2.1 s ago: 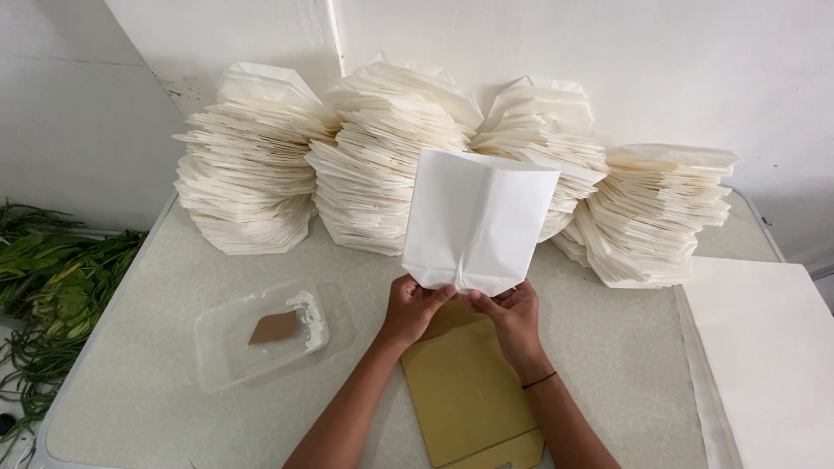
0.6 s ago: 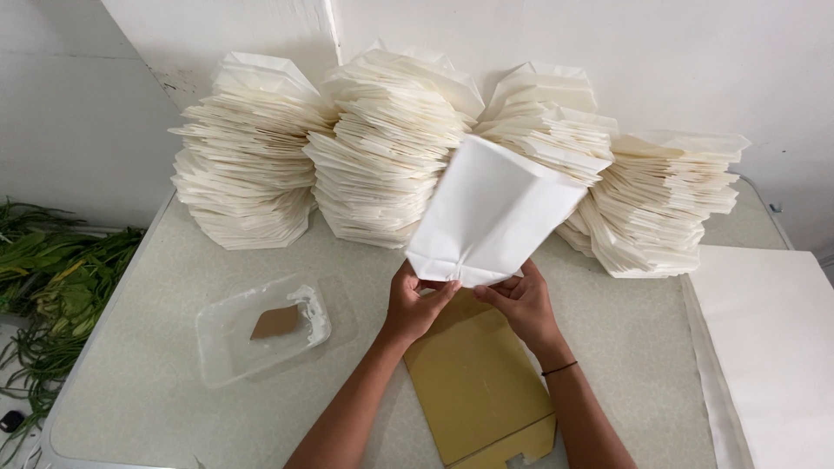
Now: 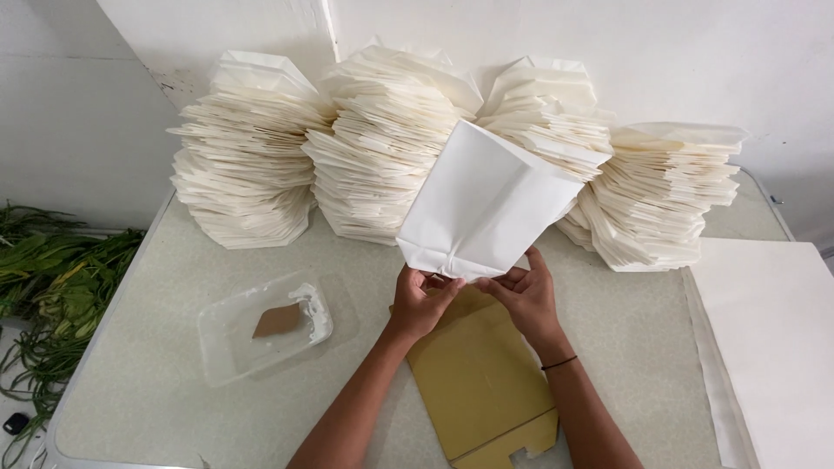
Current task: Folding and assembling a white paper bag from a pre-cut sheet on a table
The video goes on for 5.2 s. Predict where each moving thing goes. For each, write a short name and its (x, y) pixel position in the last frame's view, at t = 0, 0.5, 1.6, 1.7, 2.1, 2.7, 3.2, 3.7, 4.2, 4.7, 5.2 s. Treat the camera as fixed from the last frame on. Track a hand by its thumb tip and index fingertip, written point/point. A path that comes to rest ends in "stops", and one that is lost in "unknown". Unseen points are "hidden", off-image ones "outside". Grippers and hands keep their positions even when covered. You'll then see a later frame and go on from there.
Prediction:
white paper bag: (486, 207) (480, 210) (467, 204) (462, 207) (448, 214) (463, 219) (485, 230) (493, 234) (498, 238) (470, 219) (474, 262)
left hand: (463, 284)/(446, 267) (471, 289)/(454, 265) (471, 286)/(457, 268) (471, 285)/(456, 268) (471, 287)/(463, 267) (474, 296)/(468, 267) (482, 308)/(479, 278) (487, 317)/(484, 283) (489, 314)/(486, 280) (432, 277)/(437, 259) (424, 273)/(423, 258)
right hand: (479, 282)/(509, 242) (477, 284)/(505, 246) (473, 286)/(498, 244) (480, 281)/(503, 243) (479, 281)/(502, 243) (501, 268)/(523, 241) (548, 255)/(567, 238) (563, 248)/(581, 240) (583, 247)/(586, 247) (533, 255)/(592, 256) (498, 294)/(502, 315)

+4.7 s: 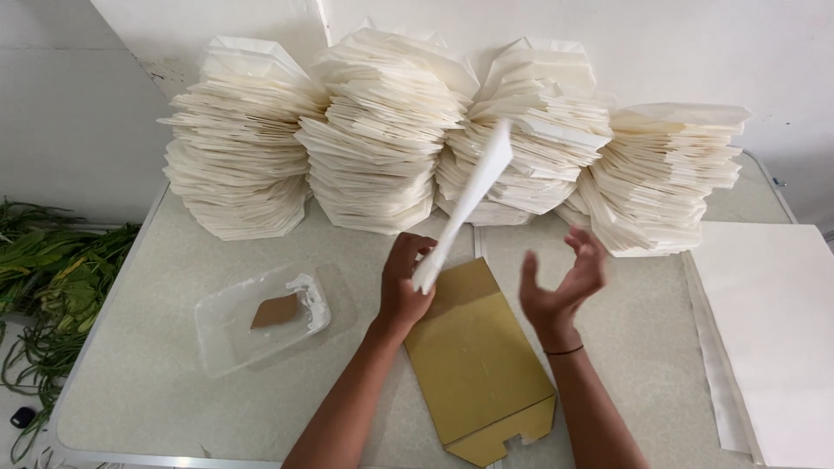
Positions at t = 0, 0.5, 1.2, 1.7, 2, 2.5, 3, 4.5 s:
white paper bag: (467, 206) (471, 250) (460, 268) (460, 266) (453, 266) stops
left hand: (429, 266)/(434, 247) (421, 262)/(419, 246) (470, 298)/(471, 285) (469, 295)/(470, 293) (452, 286)/(459, 290) (439, 276)/(445, 280) (467, 294)/(472, 291) (423, 269)/(431, 275)
right hand: (531, 242)/(590, 242) (496, 281)/(498, 302) (474, 297)/(487, 316) (470, 296)/(483, 307) (473, 293)/(490, 304) (482, 283)/(515, 286) (472, 289)/(488, 293) (480, 275)/(499, 273)

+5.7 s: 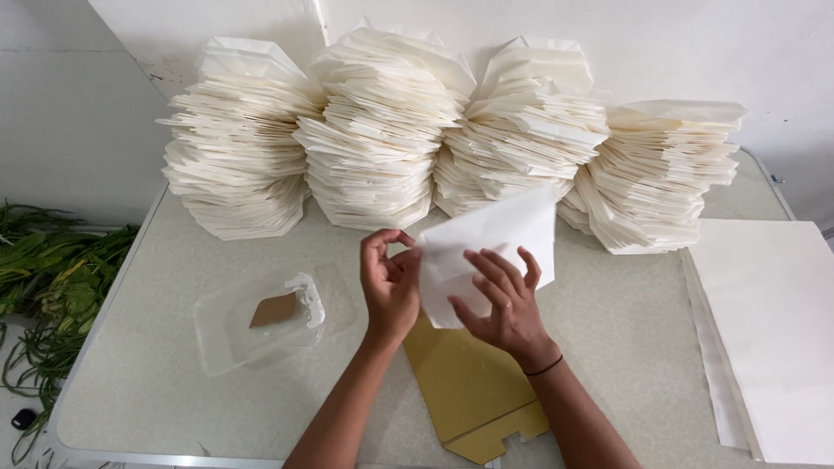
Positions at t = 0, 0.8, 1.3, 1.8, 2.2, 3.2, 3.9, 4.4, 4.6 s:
white paper bag: (487, 254) (515, 264) (467, 265) (477, 271) (461, 251) (462, 261) (469, 263) (462, 261) (475, 261)
left hand: (418, 255)/(397, 235) (460, 276)/(458, 269) (455, 281)/(461, 283) (440, 269)/(433, 258) (443, 280)/(442, 286) (446, 275)/(448, 275) (440, 271)/(442, 270) (459, 287)/(460, 285) (452, 279)/(454, 278)
right hand: (450, 296)/(469, 277) (524, 276)/(538, 289) (492, 281)/(502, 288) (517, 273)/(544, 279) (488, 283)/(521, 297) (476, 283)/(496, 284) (501, 272)/(509, 284) (475, 287)/(489, 304) (492, 278)/(511, 292)

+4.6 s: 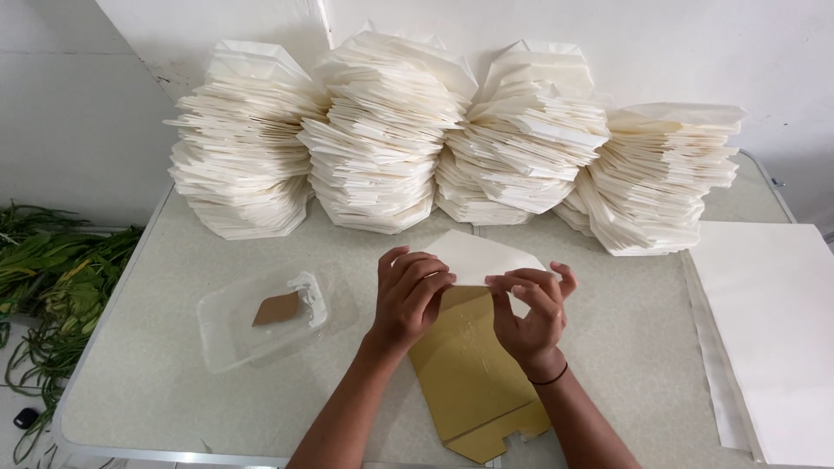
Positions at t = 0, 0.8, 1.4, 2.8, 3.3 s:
white paper bag: (476, 261) (478, 247) (520, 163) (502, 63) (485, 69)
left hand: (454, 278)/(455, 277) (404, 243)/(411, 244) (431, 263)/(457, 228) (468, 157)/(450, 131) (460, 155)/(422, 122)
right hand: (493, 277)/(511, 291) (531, 259)/(561, 268) (588, 213)/(599, 216) (505, 159)/(541, 122) (496, 155)/(533, 119)

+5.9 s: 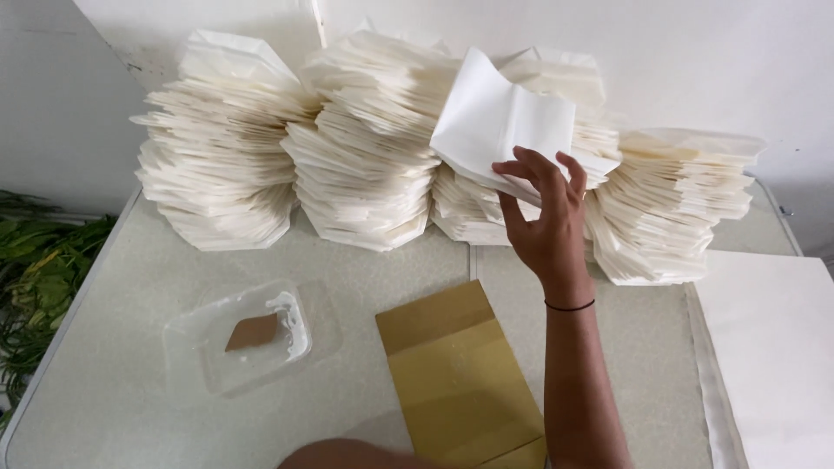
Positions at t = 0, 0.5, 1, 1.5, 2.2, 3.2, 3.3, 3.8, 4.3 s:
white paper bag: (502, 130) (499, 126) (499, 134) (509, 137) (499, 187) (524, 215) (531, 221) (536, 209) (575, 186)
left hand: (535, 440)/(537, 457) (485, 187)/(487, 176) (473, 173)/(474, 175) (452, 166)/(453, 166) (491, 195)/(493, 194) (466, 176)/(469, 189) (453, 172)/(462, 187) (432, 164)/(435, 175) (409, 155)/(417, 153)
right hand: (505, 186)/(515, 155) (504, 177)/(523, 147) (516, 175)/(545, 151) (546, 174)/(580, 157) (513, 195)/(555, 178) (572, 193)/(640, 181) (592, 189)/(673, 174) (636, 181)/(739, 165) (713, 169)/(800, 183)

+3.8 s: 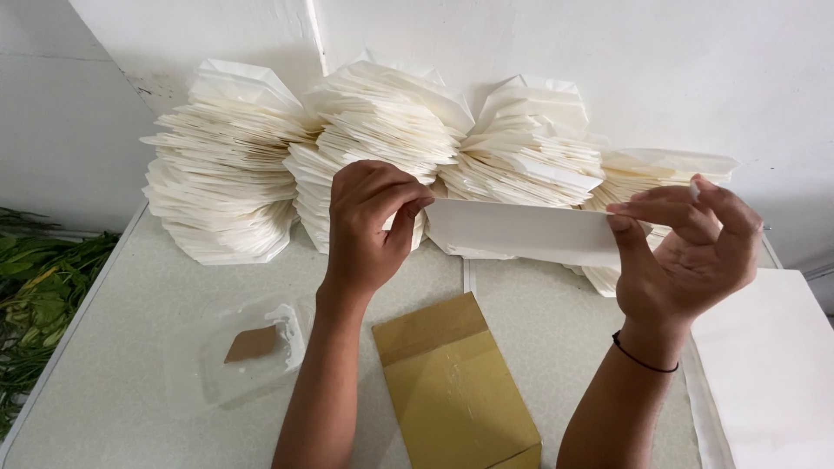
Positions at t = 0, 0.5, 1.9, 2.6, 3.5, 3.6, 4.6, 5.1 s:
white paper bag: (521, 232) (557, 210) (496, 276) (527, 250) (495, 271) (497, 267) (500, 258) (491, 243)
left hand: (426, 191)/(429, 201) (405, 183)/(412, 181) (484, 237)/(485, 240) (447, 217)/(444, 223) (472, 230)/(466, 235) (470, 229)/(464, 233) (471, 229)/(463, 234) (448, 219)/(443, 224)
right hand: (611, 206)/(697, 192) (678, 196)/(752, 207) (514, 224)/(555, 200) (621, 196)/(701, 192) (506, 227)/(534, 205) (515, 223)/(547, 203) (534, 222)/(588, 210) (546, 218)/(596, 191)

